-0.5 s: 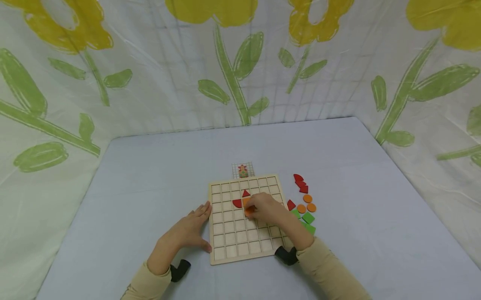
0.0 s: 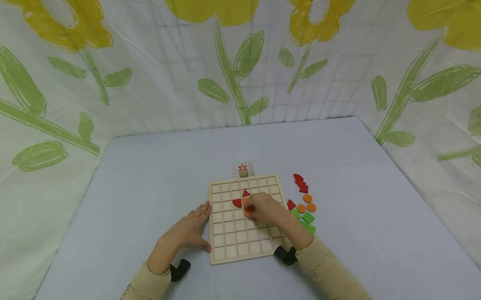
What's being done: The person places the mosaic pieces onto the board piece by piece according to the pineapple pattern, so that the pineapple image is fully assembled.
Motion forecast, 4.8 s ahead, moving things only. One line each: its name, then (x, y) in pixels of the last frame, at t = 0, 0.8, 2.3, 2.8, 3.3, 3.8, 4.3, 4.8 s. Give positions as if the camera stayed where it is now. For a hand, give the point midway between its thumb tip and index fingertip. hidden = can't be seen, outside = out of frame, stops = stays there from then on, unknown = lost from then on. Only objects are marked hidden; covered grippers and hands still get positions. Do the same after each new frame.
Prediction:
red quarter-circle tile: (304, 189) (304, 189) (304, 188) (303, 188) (290, 190) (268, 204) (259, 206) (258, 209)
right hand: (243, 215) (254, 211) (301, 188) (301, 191) (287, 193) (264, 207) (256, 213) (256, 212)

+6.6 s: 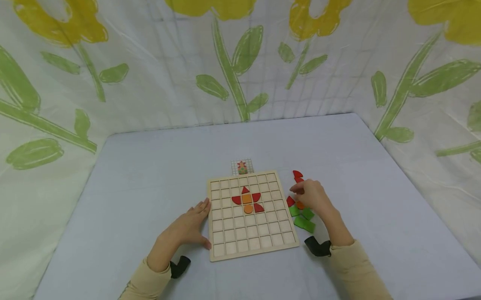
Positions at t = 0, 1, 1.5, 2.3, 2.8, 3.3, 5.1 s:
red quarter-circle tile: (290, 202) (291, 198) (291, 196) (256, 205) (241, 209) stops
right hand: (290, 195) (286, 200) (286, 198) (250, 209) (233, 212) (229, 213) (236, 206)

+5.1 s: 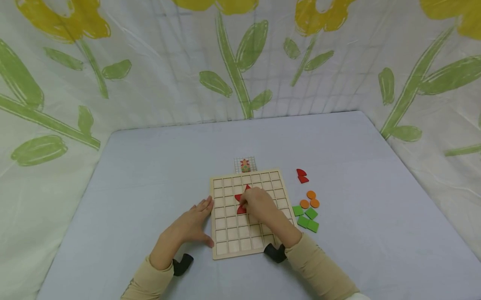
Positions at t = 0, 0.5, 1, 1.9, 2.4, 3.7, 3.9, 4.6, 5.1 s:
green square tile: (298, 211) (298, 211) (298, 211) (298, 210) (297, 209) (288, 207) (283, 209) (264, 213) (253, 216)
right hand: (239, 205) (265, 190) (297, 188) (292, 212) (292, 211) (283, 209) (278, 211) (258, 216) (247, 220)

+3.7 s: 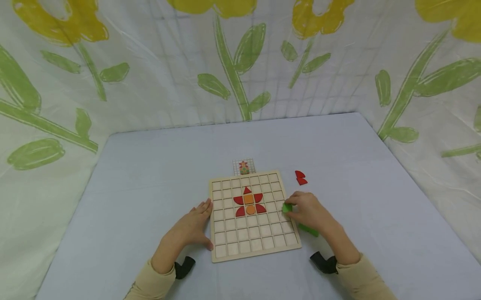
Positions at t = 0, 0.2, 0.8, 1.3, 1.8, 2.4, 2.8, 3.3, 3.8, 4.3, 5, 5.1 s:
green square tile: (287, 208) (282, 210) (263, 215) (251, 218) stops
right hand: (282, 211) (277, 213) (257, 218) (246, 222) (246, 223) (246, 223) (247, 223) (256, 217) (297, 196) (308, 193) (302, 197) (300, 196)

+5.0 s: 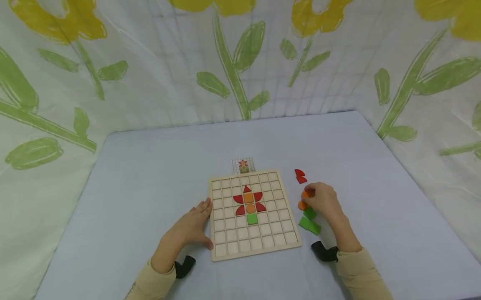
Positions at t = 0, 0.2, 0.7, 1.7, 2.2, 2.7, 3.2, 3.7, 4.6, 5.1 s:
orange round tile: (307, 194) (305, 195) (289, 200) (265, 216) stops
right hand: (301, 196) (299, 195) (285, 201) (259, 218) (258, 218) (257, 219) (258, 219) (264, 213) (298, 202) (296, 207)

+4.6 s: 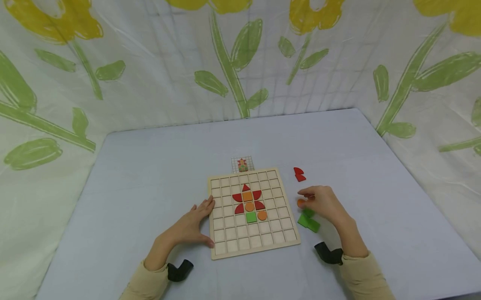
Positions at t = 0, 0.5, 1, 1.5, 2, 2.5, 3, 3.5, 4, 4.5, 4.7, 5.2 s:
orange round tile: (301, 203) (301, 203) (302, 203) (302, 204) (296, 203) (275, 208) (258, 212) (242, 217) stops
right hand: (297, 200) (295, 205) (296, 207) (296, 207) (291, 204) (268, 210) (250, 213) (235, 220) (234, 224) (236, 224) (238, 217) (275, 213)

